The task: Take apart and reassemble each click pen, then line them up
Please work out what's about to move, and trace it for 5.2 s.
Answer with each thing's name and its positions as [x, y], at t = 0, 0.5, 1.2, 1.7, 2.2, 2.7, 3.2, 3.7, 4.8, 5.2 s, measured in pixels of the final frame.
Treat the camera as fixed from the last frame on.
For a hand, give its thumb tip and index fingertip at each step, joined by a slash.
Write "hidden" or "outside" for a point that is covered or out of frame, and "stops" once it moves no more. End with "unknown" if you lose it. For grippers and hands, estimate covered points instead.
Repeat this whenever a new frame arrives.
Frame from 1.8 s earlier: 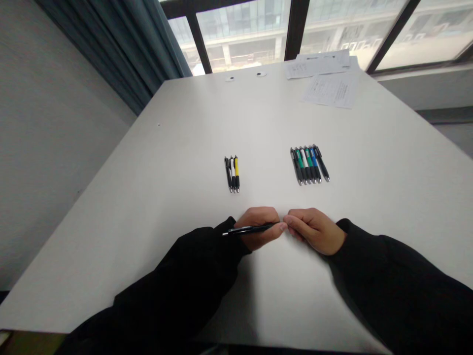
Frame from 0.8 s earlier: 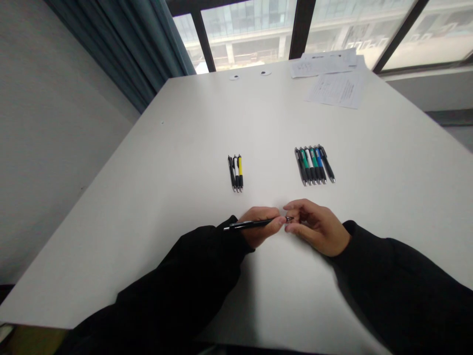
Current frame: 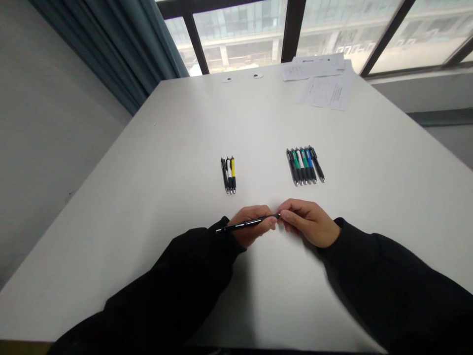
black click pen: [248, 224] [247, 224] [246, 223] [247, 217] [246, 217] [240, 214] [240, 214] [242, 214] [229, 203] [229, 204]
silver pen tip cone: [279, 215] [279, 216] [279, 220] [278, 219] [278, 218] [282, 217] [279, 207] stops
left hand: [275, 220]/[273, 229] [276, 220]/[273, 230] [275, 220]/[276, 229] [274, 216]/[276, 229] [272, 214]/[274, 228] [269, 212]/[270, 217] [267, 213]/[271, 218] [268, 212]/[271, 218] [252, 202]/[256, 207] [254, 203]/[258, 207]
right hand: [280, 215]/[279, 218] [280, 217]/[279, 219] [282, 225]/[283, 222] [282, 223]/[284, 224] [280, 223]/[284, 226] [283, 223]/[283, 220] [284, 211]/[280, 212] [282, 222]/[278, 219] [289, 217]/[289, 218] [287, 213]/[287, 209]

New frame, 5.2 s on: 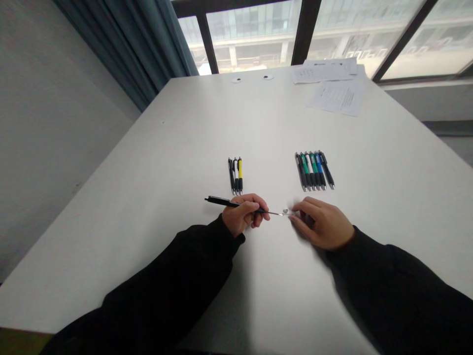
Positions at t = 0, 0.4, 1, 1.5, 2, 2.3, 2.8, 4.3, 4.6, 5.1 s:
black click pen: [236, 205] [236, 205] [236, 205] [237, 205] [239, 206] [242, 208] [233, 199] [281, 217] [283, 216] [286, 214]
thin ink refill: [273, 213] [274, 213] [274, 213] [274, 214] [276, 215] [281, 216] [282, 215] [284, 211] stops
left hand: [261, 205]/[264, 210] [261, 206]/[264, 211] [261, 206]/[265, 211] [262, 206]/[266, 210] [265, 206]/[268, 211] [269, 208]/[272, 213] [254, 191]/[257, 202] [273, 220]/[266, 209] [268, 217]/[273, 215] [265, 211]/[269, 213]
right hand: [294, 218]/[294, 214] [293, 216]/[292, 216] [294, 216]/[293, 215] [293, 215]/[292, 214] [293, 219]/[295, 217] [292, 223]/[290, 223] [304, 222]/[305, 224] stops

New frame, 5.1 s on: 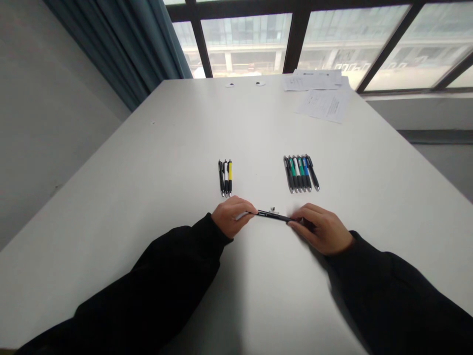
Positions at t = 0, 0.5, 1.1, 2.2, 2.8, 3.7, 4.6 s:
black click pen: [274, 216] [276, 216] [275, 216] [273, 213] [273, 213] [262, 259] [260, 254]
thin ink refill: [272, 213] [272, 213] [272, 213] [272, 213] [272, 213] [272, 213] [287, 201]
left hand: [254, 213]/[257, 215] [251, 211]/[255, 213] [250, 212]/[253, 211] [247, 209]/[249, 210] [247, 209]/[248, 208] [277, 254]/[278, 247] [269, 249]/[269, 246]
right hand: [293, 223]/[292, 222] [293, 222]/[292, 222] [294, 223]/[292, 220] [296, 219]/[293, 219] [293, 224]/[293, 219] [287, 235]/[278, 228] [300, 210]/[298, 209]

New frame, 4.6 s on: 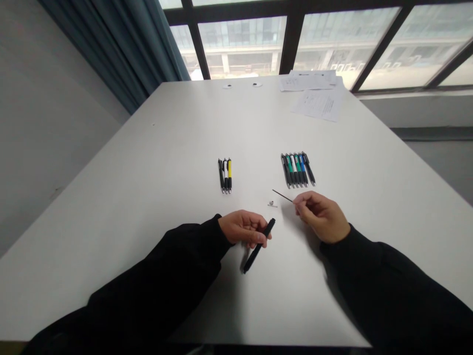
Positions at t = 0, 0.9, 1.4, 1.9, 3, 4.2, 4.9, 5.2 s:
thin ink refill: [285, 196] [295, 211] [294, 217] [297, 211] hidden hidden hidden hidden
small pen spring: [273, 206] [273, 206] [273, 206] [273, 206] [273, 206] [273, 207] [290, 213] [288, 214]
right hand: [297, 204]/[295, 204] [310, 196]/[307, 202] [310, 199]/[311, 207] [312, 194]/[317, 204] [283, 220]/[281, 222] [278, 215]/[276, 209] [292, 215]/[293, 213] [292, 216]/[290, 213]

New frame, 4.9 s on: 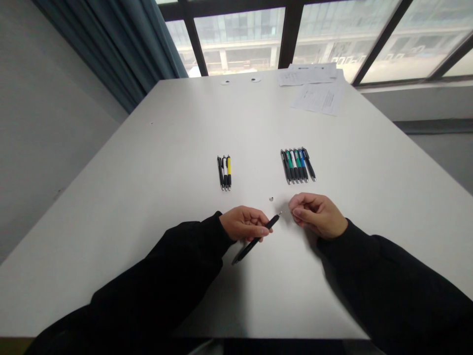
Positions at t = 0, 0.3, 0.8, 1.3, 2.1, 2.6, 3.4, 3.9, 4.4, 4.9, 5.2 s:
silver pen tip cone: [271, 199] [271, 199] [271, 199] [271, 199] [276, 208] [277, 211] [277, 217] [276, 221] [278, 217] [267, 207] [261, 201]
small pen spring: [290, 209] [288, 210] [282, 215] hidden hidden hidden hidden hidden hidden hidden hidden
left hand: [272, 234]/[270, 233] [272, 235]/[270, 234] [272, 237]/[271, 235] [272, 237]/[272, 234] [270, 237]/[268, 234] [271, 236]/[267, 235] [271, 239]/[265, 237] [271, 239]/[265, 237] [271, 240]/[265, 238] [270, 243]/[265, 239] [268, 228]/[263, 226]
right hand: [292, 211]/[293, 209] [292, 211]/[290, 209] [285, 215]/[282, 213] [280, 220]/[275, 214] [278, 208]/[275, 198] [279, 215]/[275, 205] [278, 211]/[271, 213] [274, 217]/[282, 225] [279, 204]/[279, 225] [271, 220]/[288, 227] [273, 222]/[277, 227]

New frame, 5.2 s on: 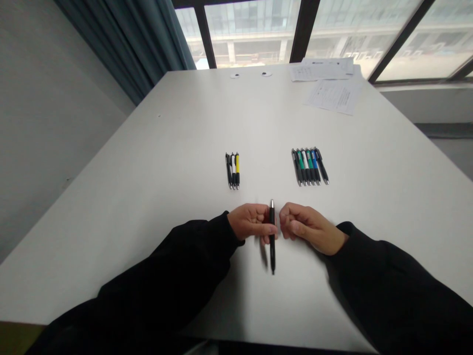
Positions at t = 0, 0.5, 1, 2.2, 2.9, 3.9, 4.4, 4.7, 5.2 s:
black click pen: [272, 238] [282, 209] [281, 220] [275, 218] [275, 220] [291, 167] stops
silver pen tip cone: [272, 203] hidden hidden hidden [267, 249] hidden hidden [294, 185] hidden
yellow click pen: [237, 170] [237, 170] [237, 170] [237, 170] [237, 170] [237, 170] [237, 170] [238, 170] [252, 175]
left hand: [280, 232]/[273, 228] [279, 218]/[277, 216] [285, 236]/[280, 232] [280, 229]/[277, 228] [279, 229]/[277, 229] [276, 206]/[267, 205] [246, 189]/[239, 180] [244, 186]/[243, 183] [247, 189]/[248, 183]
right hand: [286, 226]/[288, 231] [304, 189]/[302, 193] [295, 194]/[287, 186] [286, 213]/[284, 185] [283, 211]/[284, 185] [293, 184]/[297, 191] [290, 188]/[297, 198] [280, 196]/[293, 205] [284, 195]/[286, 192]

